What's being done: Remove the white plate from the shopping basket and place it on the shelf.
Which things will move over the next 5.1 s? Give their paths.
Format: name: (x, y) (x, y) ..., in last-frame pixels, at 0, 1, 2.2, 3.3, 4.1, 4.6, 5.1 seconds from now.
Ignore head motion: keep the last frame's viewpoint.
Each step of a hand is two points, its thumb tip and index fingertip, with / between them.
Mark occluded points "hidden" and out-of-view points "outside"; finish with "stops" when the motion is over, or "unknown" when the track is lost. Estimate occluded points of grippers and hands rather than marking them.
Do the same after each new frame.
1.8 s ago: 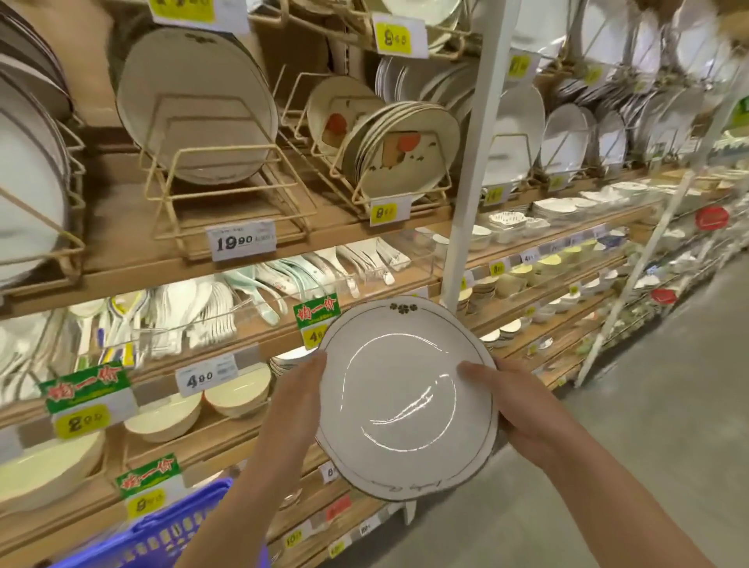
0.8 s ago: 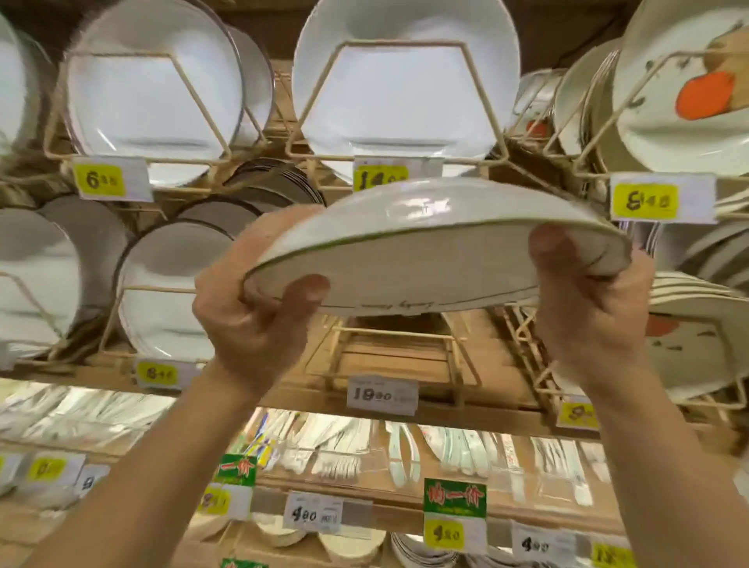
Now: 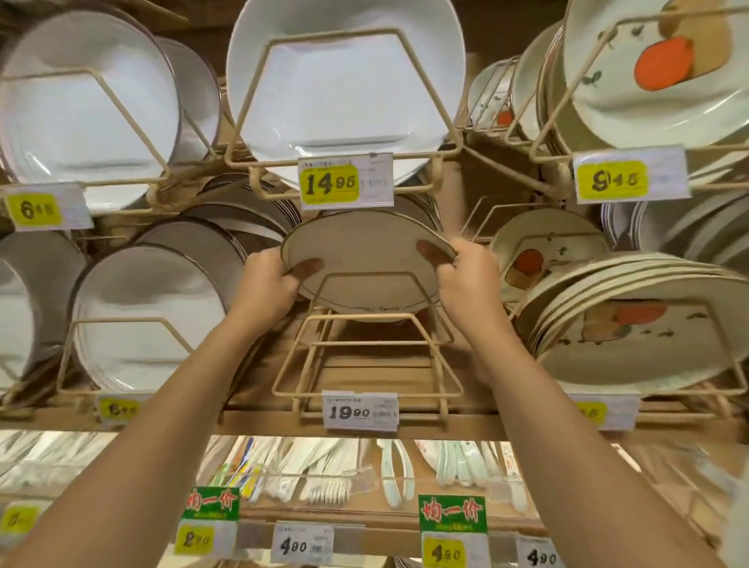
white plate with clover motif: (367, 262) (380, 284) hidden hidden hidden hidden hidden
left hand: (318, 259)/(312, 259) (313, 270)/(304, 260) outside outside outside outside outside
right hand: (439, 257)/(423, 239) (445, 253)/(446, 246) outside outside outside outside outside

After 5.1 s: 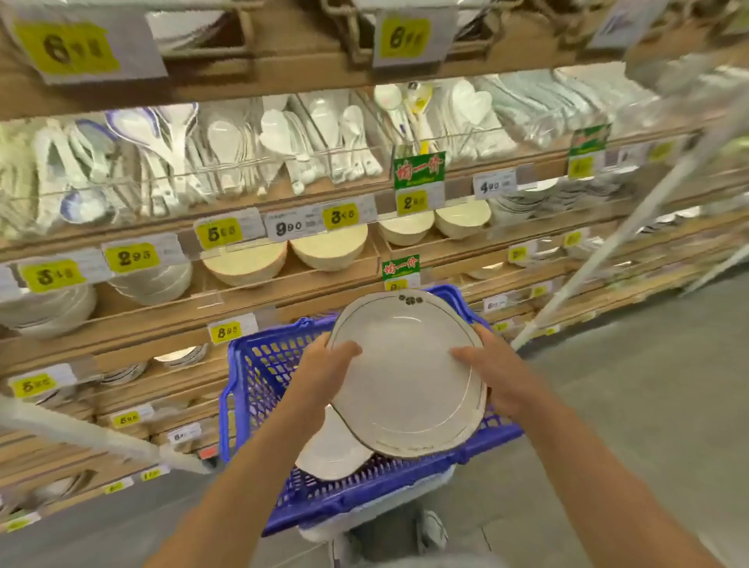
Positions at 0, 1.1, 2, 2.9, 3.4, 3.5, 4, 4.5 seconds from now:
white plate with clover motif: (407, 372) outside outside outside outside outside outside outside
left hand: (357, 346)/(360, 339) (735, 281)/(721, 269) outside outside outside outside outside outside
right hand: (450, 351)/(447, 331) outside outside outside outside outside outside outside

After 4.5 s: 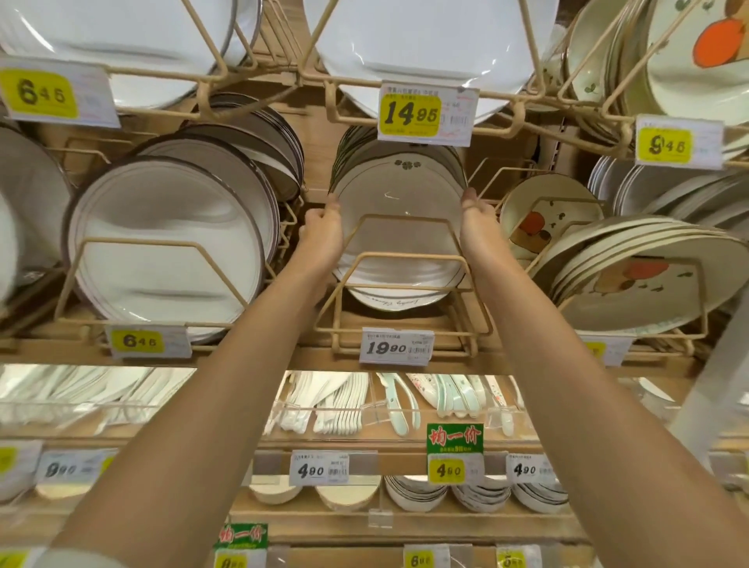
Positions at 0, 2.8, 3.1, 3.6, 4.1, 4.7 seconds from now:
white plate with clover motif: (399, 227) hidden hidden hidden hidden (397, 244)
left hand: (328, 191)/(325, 206) outside outside outside outside outside
right hand: (473, 188)/(474, 196) outside outside outside outside outside

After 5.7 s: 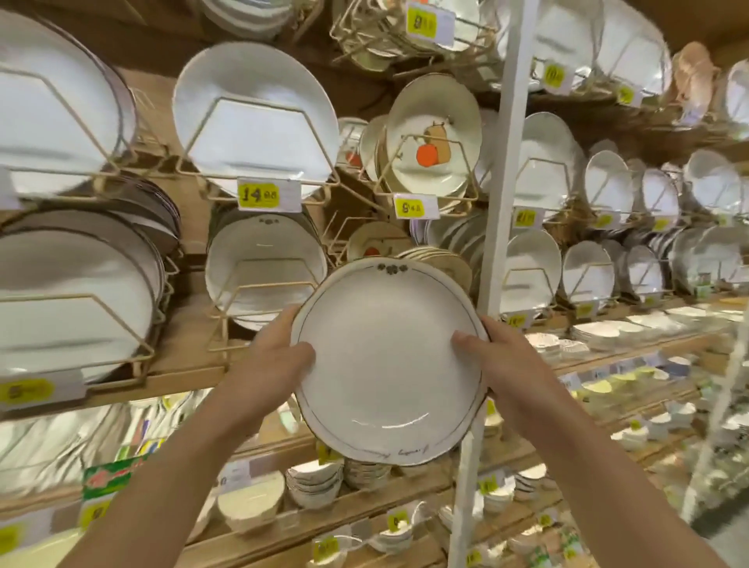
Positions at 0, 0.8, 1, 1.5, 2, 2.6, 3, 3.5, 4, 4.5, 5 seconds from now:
white plate with clover motif: (390, 361) (277, 236) (271, 236) (269, 249) (269, 251) (267, 262) (256, 271) stops
left hand: (311, 354)/(336, 313) (203, 236)/(211, 211) (207, 244)/(216, 224) (209, 248)/(199, 235) (202, 223)/(239, 237) (194, 253)/(220, 255) (185, 266)/(207, 276) outside outside unknown
right hand: (458, 329)/(443, 315) (336, 243)/(320, 210) (324, 250)/(311, 217) (316, 232)/(315, 216) (324, 222)/(319, 238) (326, 245)/(311, 257) (344, 247)/(331, 250) (322, 411)/(314, 412) outside outside outside

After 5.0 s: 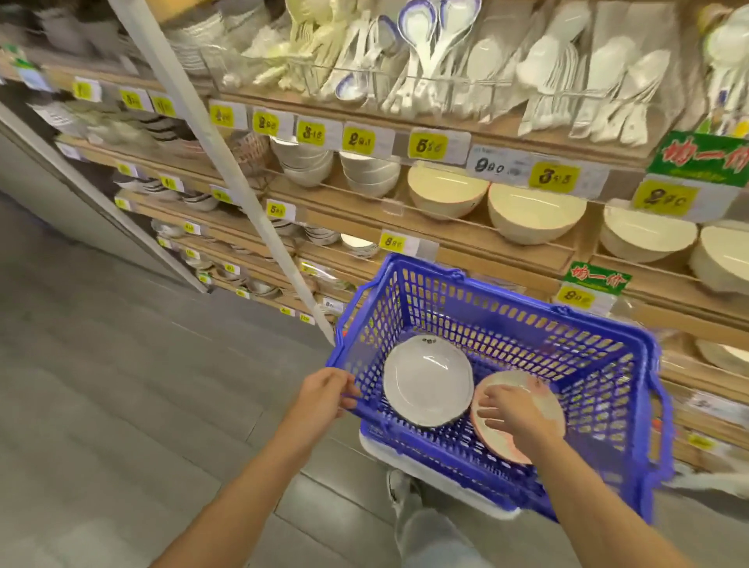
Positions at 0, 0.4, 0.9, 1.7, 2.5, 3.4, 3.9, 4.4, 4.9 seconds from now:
white plate with clover motif: (428, 379) (428, 379) (425, 379) (429, 345) (586, 426) hidden hidden hidden hidden
left hand: (340, 376)/(356, 382) (389, 348)/(386, 355) (398, 374)/(390, 377) (402, 326)/(382, 313) (554, 322)/(557, 312) unknown
right hand: (491, 395)/(485, 402) (467, 387)/(467, 388) (463, 382)/(474, 388) (468, 356)/(483, 360) (698, 475)/(724, 458) unknown

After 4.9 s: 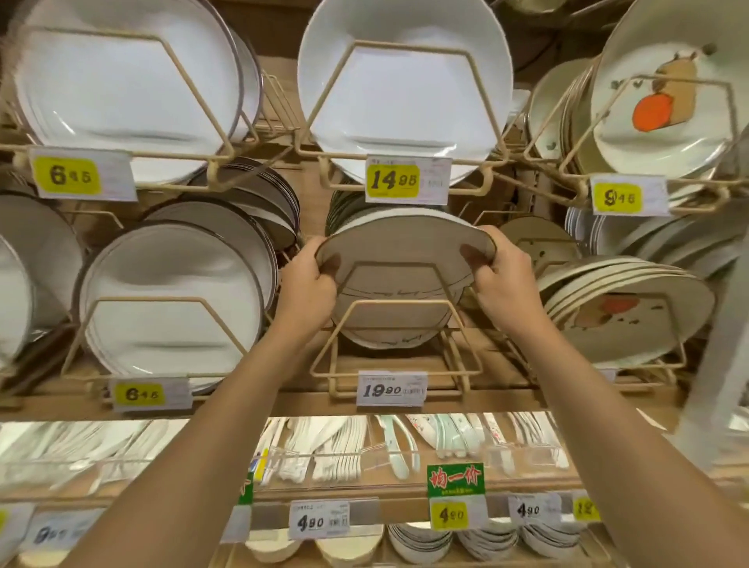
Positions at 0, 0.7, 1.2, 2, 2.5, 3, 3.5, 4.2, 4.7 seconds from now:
white plate with clover motif: (405, 253) (401, 258) (398, 263) (394, 270) (414, 300) (414, 300) hidden hidden hidden
left hand: (330, 262)/(344, 244) (313, 227)/(363, 234) (314, 237)/(346, 237) (321, 266)/(324, 263) (260, 510)/(324, 504) outside outside outside outside
right hand: (476, 256)/(456, 236) (485, 225)/(443, 235) (477, 250)/(457, 249) (473, 245)/(464, 253) (449, 514)/(406, 488) outside outside outside outside

